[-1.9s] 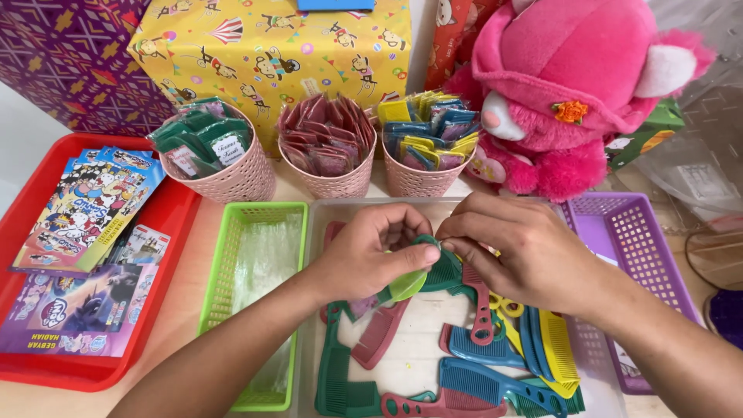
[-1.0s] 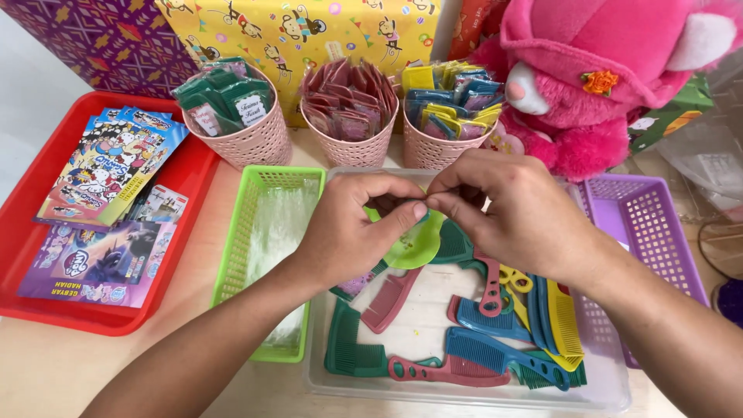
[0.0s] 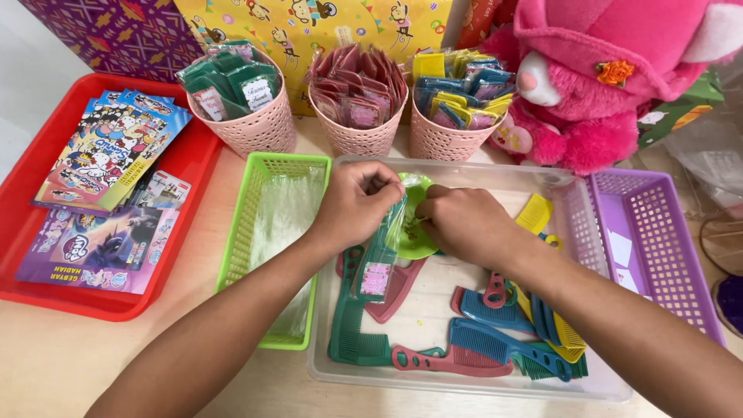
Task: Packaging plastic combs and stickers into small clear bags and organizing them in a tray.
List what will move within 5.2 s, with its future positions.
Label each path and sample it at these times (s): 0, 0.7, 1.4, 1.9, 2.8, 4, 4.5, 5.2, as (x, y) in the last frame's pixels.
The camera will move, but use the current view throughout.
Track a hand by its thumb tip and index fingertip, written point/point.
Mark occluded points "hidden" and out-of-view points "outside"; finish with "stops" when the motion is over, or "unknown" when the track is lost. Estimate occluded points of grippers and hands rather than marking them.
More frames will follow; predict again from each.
green comb in clear bag with pink sticker: (384, 246) (383, 243) (409, 255) (406, 258) (400, 265) (389, 268) stops
left hand: (397, 187)/(403, 188) (396, 184)/(402, 186) (419, 197)/(424, 197) (419, 205)/(422, 207) (418, 213)/(419, 215) (409, 211)/(410, 215) stops
right hand: (429, 221)/(426, 220) (415, 215)/(418, 211) (434, 206)/(431, 209) (431, 205)/(429, 205) (433, 211)/(427, 209) (432, 207)/(429, 208) (427, 217)/(426, 213) (429, 211)/(425, 205)

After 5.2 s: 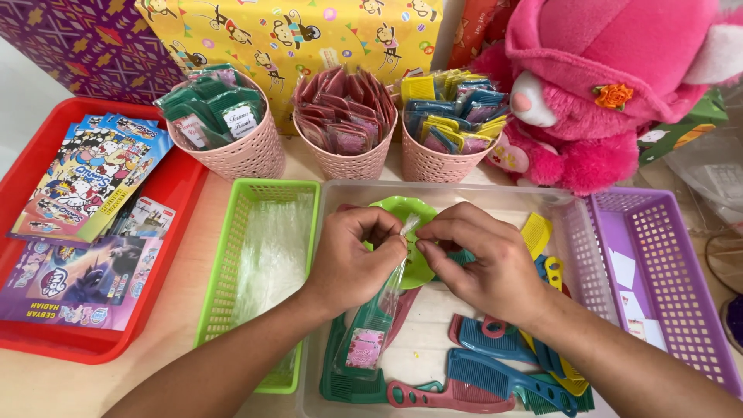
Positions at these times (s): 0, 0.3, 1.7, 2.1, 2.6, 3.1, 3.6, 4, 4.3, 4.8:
green comb in clear bag with pink sticker: (378, 308) (375, 309) (379, 308) (377, 314) (381, 308) (411, 282) (412, 286) (389, 310) (382, 312) (367, 318)
left hand: (401, 242)/(401, 246) (401, 243)/(400, 247) (402, 244)/(400, 249) (406, 251)/(407, 254) (411, 250)/(413, 255) (417, 237)/(419, 236) (417, 241)/(421, 240) (413, 242)/(415, 247) (417, 249)/(417, 253) (414, 252)/(414, 258)
right hand: (419, 243)/(415, 238) (419, 243)/(417, 243) (423, 243)/(417, 243) (417, 253)/(416, 246) (426, 247)/(429, 255) stops

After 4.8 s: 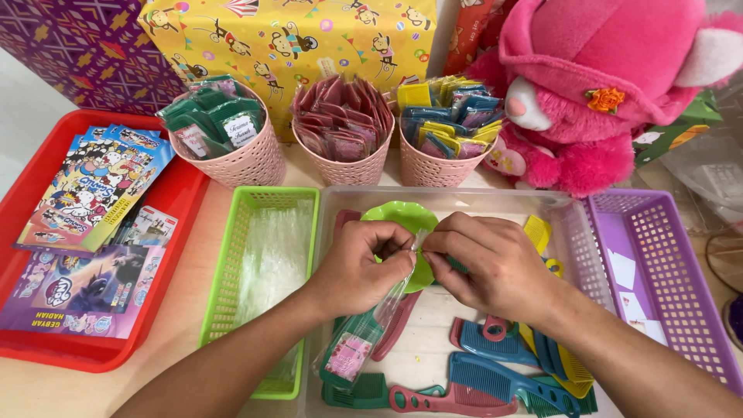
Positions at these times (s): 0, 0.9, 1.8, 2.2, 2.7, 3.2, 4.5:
green comb in clear bag with pink sticker: (367, 322) (404, 320) (400, 321) (400, 320) (392, 322) (390, 317) (384, 306)
left hand: (414, 256)/(413, 261) (421, 251)/(422, 252) (419, 256)/(424, 248) (418, 254)/(422, 246) (418, 251)/(422, 245) (414, 248)/(419, 245) (419, 249)/(419, 255)

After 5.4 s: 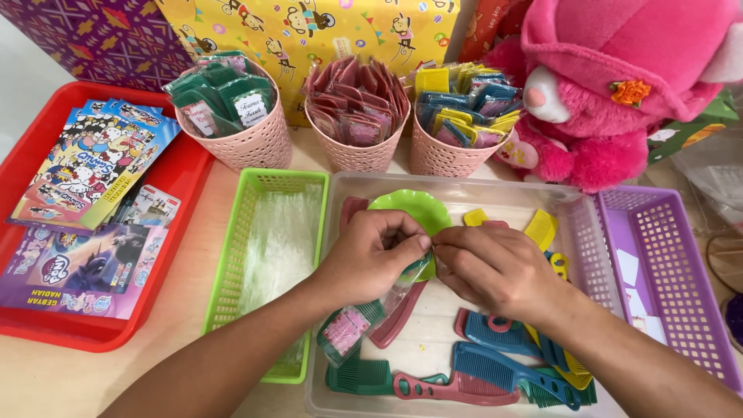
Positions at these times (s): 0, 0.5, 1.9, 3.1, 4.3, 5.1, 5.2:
green comb in clear bag with pink sticker: (371, 304) (383, 298) (375, 303) (380, 308) (386, 296) (428, 250) (437, 247)
left hand: (426, 239)/(428, 246) (427, 238)/(433, 239) (423, 236)/(428, 245) (421, 236)/(421, 247) (416, 224)/(423, 228) (427, 255)/(432, 236) (422, 242)/(431, 230)
right hand: (438, 259)/(438, 255) (438, 249)/(454, 211) (430, 243)/(431, 242) (431, 243)/(439, 248) (437, 231)/(434, 238) (479, 204)/(478, 183) (493, 212)/(493, 184)

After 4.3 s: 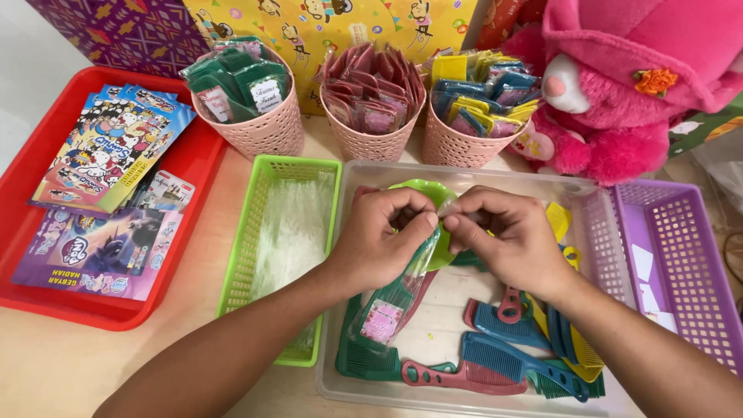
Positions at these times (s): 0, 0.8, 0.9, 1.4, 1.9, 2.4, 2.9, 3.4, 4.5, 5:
green comb in clear bag with pink sticker: (399, 284) (444, 240) (452, 237) (464, 242) (442, 211) (449, 220) (435, 212) (427, 186) (222, 49) (216, 68)
left hand: (431, 213)/(439, 218) (442, 245)/(448, 226) (437, 232)/(447, 220) (462, 243)/(470, 230) (419, 211)/(411, 164) (437, 235)/(426, 230) (452, 283)/(442, 227) (426, 239)/(421, 208) (240, 87)/(242, 73) (227, 89)/(194, 33)
right hand: (452, 222)/(449, 228) (497, 195)/(497, 174) (511, 203)/(512, 175) (504, 259)/(511, 261) (476, 252)/(476, 247) (444, 245)/(455, 250) (441, 242)/(456, 227) (429, 217)/(439, 210) (244, 62)/outside (240, 75)/(215, 39)

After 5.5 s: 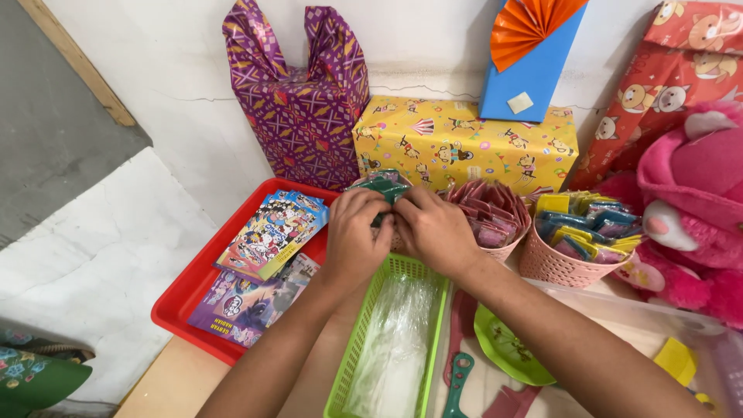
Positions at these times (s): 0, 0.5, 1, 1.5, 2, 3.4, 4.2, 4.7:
empty clear plastic bag: hidden hidden (397, 360) (400, 356) (401, 343) (609, 391) (598, 377) (608, 375)
left hand: (392, 218)/(391, 212) (401, 313)/(409, 279) (381, 320)/(390, 295) (390, 329)/(393, 299) (405, 331)/(391, 290) (621, 351)/(620, 373) (615, 344)/(610, 368) (617, 338)/(611, 367)
right hand: (397, 215)/(402, 214) (409, 315)/(410, 300) (405, 327)/(412, 319) (420, 320)/(414, 301) (402, 301)/(399, 294) (633, 364)/(628, 358) (626, 363)/(629, 382) (635, 354)/(640, 384)

